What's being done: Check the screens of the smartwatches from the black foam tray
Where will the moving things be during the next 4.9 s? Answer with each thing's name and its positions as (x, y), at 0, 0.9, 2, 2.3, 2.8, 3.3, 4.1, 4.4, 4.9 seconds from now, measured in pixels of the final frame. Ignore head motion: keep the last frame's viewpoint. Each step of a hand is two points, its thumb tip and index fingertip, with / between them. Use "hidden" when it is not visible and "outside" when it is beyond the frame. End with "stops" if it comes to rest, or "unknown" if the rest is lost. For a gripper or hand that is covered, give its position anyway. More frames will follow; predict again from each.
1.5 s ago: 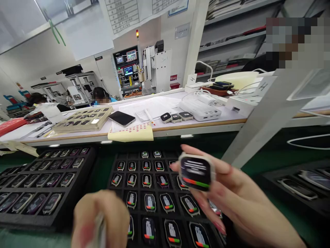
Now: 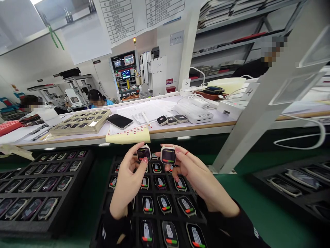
silver smartwatch: (168, 155) (165, 156) (165, 158) (169, 158) (186, 153) (180, 153) hidden hidden hidden
silver smartwatch: (143, 153) (143, 154) (141, 154) (139, 153) (136, 155) (141, 156) (153, 158) (157, 160) (162, 162)
left hand: (146, 157)/(143, 143) (148, 159)/(143, 143) (147, 159)/(141, 143) (146, 158)/(135, 138) (144, 162)/(132, 139) (149, 165)/(138, 141) (159, 168)/(149, 143) (166, 174)/(152, 146) (171, 177)/(159, 148)
right hand: (172, 147)/(161, 146) (162, 159)/(158, 146) (165, 157)/(158, 147) (168, 161)/(161, 147) (178, 155)/(181, 149) (175, 155)/(176, 153) (171, 150)/(163, 148) (172, 170)/(168, 164) (172, 166)/(170, 170)

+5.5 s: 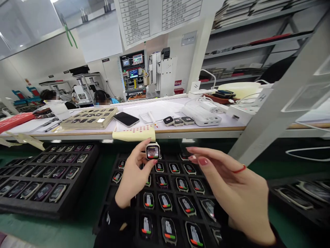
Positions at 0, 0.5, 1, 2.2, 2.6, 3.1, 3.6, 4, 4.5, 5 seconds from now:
silver smartwatch: (153, 152) (141, 149) (164, 159) (170, 162) (170, 162) (170, 163) (170, 163) (171, 163) (174, 167) (173, 165)
clear screen protector film: (186, 149) (201, 147) (175, 162) (171, 162) (171, 161) (171, 162) (171, 162) (171, 162) hidden hidden
left hand: (156, 159)/(151, 139) (146, 152)/(139, 138) (168, 169)/(160, 142) (172, 173)/(167, 146) (171, 173)/(167, 146) (171, 172)/(167, 147) (170, 172)/(167, 147) (172, 174)/(167, 147) (176, 177)/(171, 148) (173, 175)/(172, 147)
right hand: (197, 156)/(191, 151) (205, 153)/(209, 146) (177, 159)/(177, 164) (178, 162)/(178, 167) (176, 162)/(178, 166) (178, 163)/(177, 168) (180, 164)/(178, 169) (184, 158)/(186, 156) (176, 172)/(166, 154) (175, 162)/(166, 153)

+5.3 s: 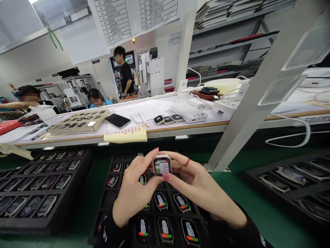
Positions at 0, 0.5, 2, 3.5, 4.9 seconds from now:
silver smartwatch: (162, 165) (163, 167) (160, 154) hidden hidden
silver smartwatch: (140, 155) (140, 155) (140, 155) (141, 155) (148, 158)
silver smartwatch: hidden hidden (152, 156) (152, 153) (170, 157)
left hand: (161, 174)/(160, 148) (164, 176)/(162, 148) (134, 160)/(134, 157) (142, 150)/(143, 151) (144, 154)/(147, 145)
right hand: (162, 170)/(157, 154) (163, 166)/(156, 157) (154, 151)/(155, 152) (145, 151)/(147, 152) (166, 149)/(159, 148)

